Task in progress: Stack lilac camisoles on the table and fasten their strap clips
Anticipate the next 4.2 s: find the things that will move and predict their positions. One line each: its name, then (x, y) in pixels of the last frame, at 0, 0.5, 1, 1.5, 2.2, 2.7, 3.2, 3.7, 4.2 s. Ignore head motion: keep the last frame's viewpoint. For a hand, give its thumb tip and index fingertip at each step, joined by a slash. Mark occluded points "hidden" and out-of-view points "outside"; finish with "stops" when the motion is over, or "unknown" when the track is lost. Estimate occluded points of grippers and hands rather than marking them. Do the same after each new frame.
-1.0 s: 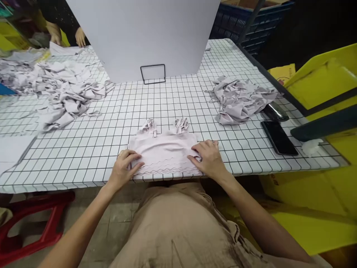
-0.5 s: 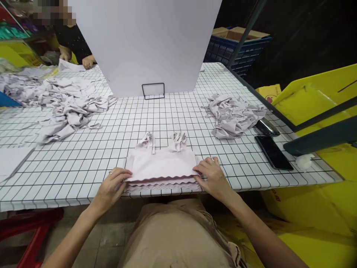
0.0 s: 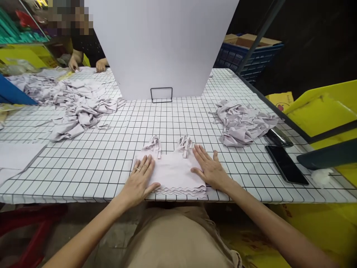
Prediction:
lilac camisole: (170, 170) (170, 170) (158, 170) (168, 175) stops
lilac camisole: hidden hidden hidden (244, 120) (215, 116) (174, 115) (189, 113) (186, 117) (188, 114)
left hand: (161, 182)/(160, 159) (149, 155)/(152, 146) (155, 135)/(153, 135) (157, 138)/(156, 135) (215, 60)/(196, 76) (195, 67)/(190, 59) (184, 73)/(174, 84) (179, 76)/(171, 86) (181, 62)/(171, 87)
right hand: (187, 168)/(189, 147) (177, 184)/(176, 160) (174, 193)/(171, 167) (259, 104)/(255, 113) (220, 82)/(218, 68) (184, 85)/(179, 90) (180, 66)/(189, 76) (194, 79)/(194, 85) (219, 62)/(220, 68)

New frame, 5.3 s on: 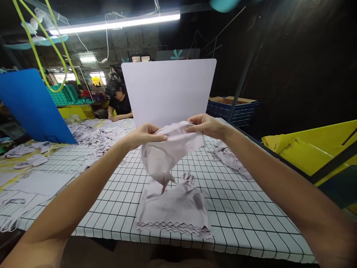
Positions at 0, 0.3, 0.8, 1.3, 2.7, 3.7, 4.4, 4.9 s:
lilac camisole: (167, 149) (165, 162) (178, 156) (189, 144) (174, 116) (173, 202) (178, 205) (170, 197)
left hand: (175, 137)/(167, 141) (168, 145)/(163, 147) (166, 142)/(166, 141) (169, 155)/(169, 158) (149, 112)/(146, 109) (142, 210)/(149, 210) (161, 187)/(164, 187) (152, 157)/(157, 162)
right hand: (177, 133)/(179, 134) (169, 148)/(168, 145) (171, 132)/(175, 135) (192, 112)/(197, 116) (200, 106)/(202, 107) (202, 218)/(197, 211) (158, 165)/(163, 164) (153, 165)/(153, 167)

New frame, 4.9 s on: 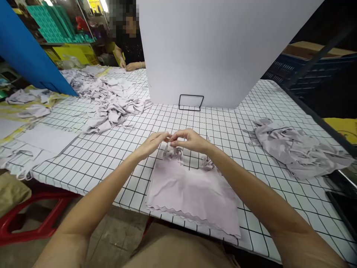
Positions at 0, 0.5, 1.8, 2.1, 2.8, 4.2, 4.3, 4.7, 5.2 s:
lilac camisole: (192, 192) (194, 197) (189, 203) (195, 201) (197, 202) (193, 196) stops
left hand: (170, 132)/(175, 138) (151, 172)/(156, 169) (177, 205)/(175, 203) (181, 189)/(178, 190) (167, 127)/(165, 130) (178, 178)/(176, 178) stops
right hand: (170, 144)/(170, 145) (178, 155)/(177, 158) (183, 183)/(184, 177) (193, 171)/(190, 149) (185, 131)/(179, 130) (180, 172)/(180, 175) stops

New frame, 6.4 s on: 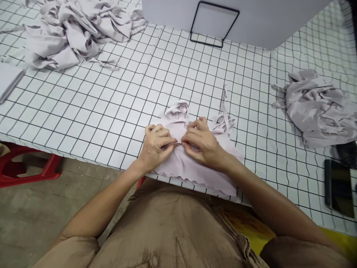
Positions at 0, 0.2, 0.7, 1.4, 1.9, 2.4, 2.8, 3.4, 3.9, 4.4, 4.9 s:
lilac camisole: (194, 162) (197, 159) (197, 158) (206, 160) (206, 160) (224, 170) (225, 174) (224, 169) (199, 158) (195, 156) (192, 156)
left hand: (177, 141)/(177, 146) (178, 140)/(176, 143) (174, 139)/(173, 139) (180, 151)/(192, 132) (257, 75)/(248, 92) (252, 120)/(239, 128) (250, 144)/(232, 143) (248, 145)/(230, 145) (204, 150)/(203, 141) (210, 149)/(205, 150) (208, 148)/(204, 151)
right hand: (183, 143)/(183, 149) (182, 133)/(185, 137) (178, 83)/(179, 95) (240, 134)/(234, 124) (234, 101)/(227, 104) (259, 106)/(259, 103) (243, 140)/(232, 127) (238, 144)/(231, 144) (229, 143)/(229, 145) (218, 145)/(217, 150) (214, 145)/(215, 150)

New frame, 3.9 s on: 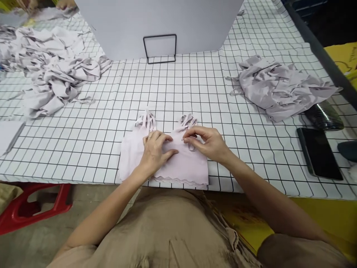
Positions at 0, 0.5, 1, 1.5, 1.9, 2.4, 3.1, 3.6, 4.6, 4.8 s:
lilac camisole: hidden hidden hidden hidden hidden hidden hidden (291, 90) (337, 146) (314, 155)
left hand: (176, 149)/(172, 142) (178, 147)/(176, 149) (177, 147)/(175, 150) (177, 146)/(175, 150) (177, 147)/(175, 151) (176, 148)/(175, 148) (137, 159)/(135, 141) (141, 154)/(144, 142) unknown
right hand: (185, 138)/(185, 140) (178, 142)/(179, 147) (177, 143)/(178, 148) (178, 143)/(178, 148) (180, 142)/(183, 151) (174, 103)/(183, 111) (232, 133)/(229, 121) (324, 63)/(305, 81) unknown

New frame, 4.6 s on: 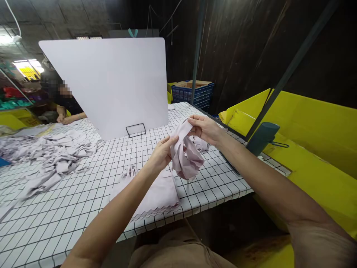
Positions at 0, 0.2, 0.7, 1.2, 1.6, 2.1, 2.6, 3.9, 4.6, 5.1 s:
lilac camisole: (185, 151) (182, 155) (184, 160) (181, 155) (189, 147) (179, 145) (136, 145) (125, 112) (142, 179) (143, 191)
left hand: (180, 135)/(181, 136) (179, 130)/(179, 136) (178, 135)/(185, 140) (176, 149)/(177, 147) (177, 124)/(181, 132) (172, 134)/(174, 129) (109, 129)/(109, 129) (92, 107)/(90, 103) (110, 202)/(118, 197) (115, 213)/(120, 205)
right hand: (186, 119)/(188, 122) (183, 143)/(181, 123) (186, 123)/(189, 126) (183, 143)/(186, 144) (175, 132)/(174, 127) (162, 126)/(162, 121) (140, 130)/(151, 128) (151, 101)/(153, 97) (170, 175)/(169, 180) (173, 196)/(169, 194)

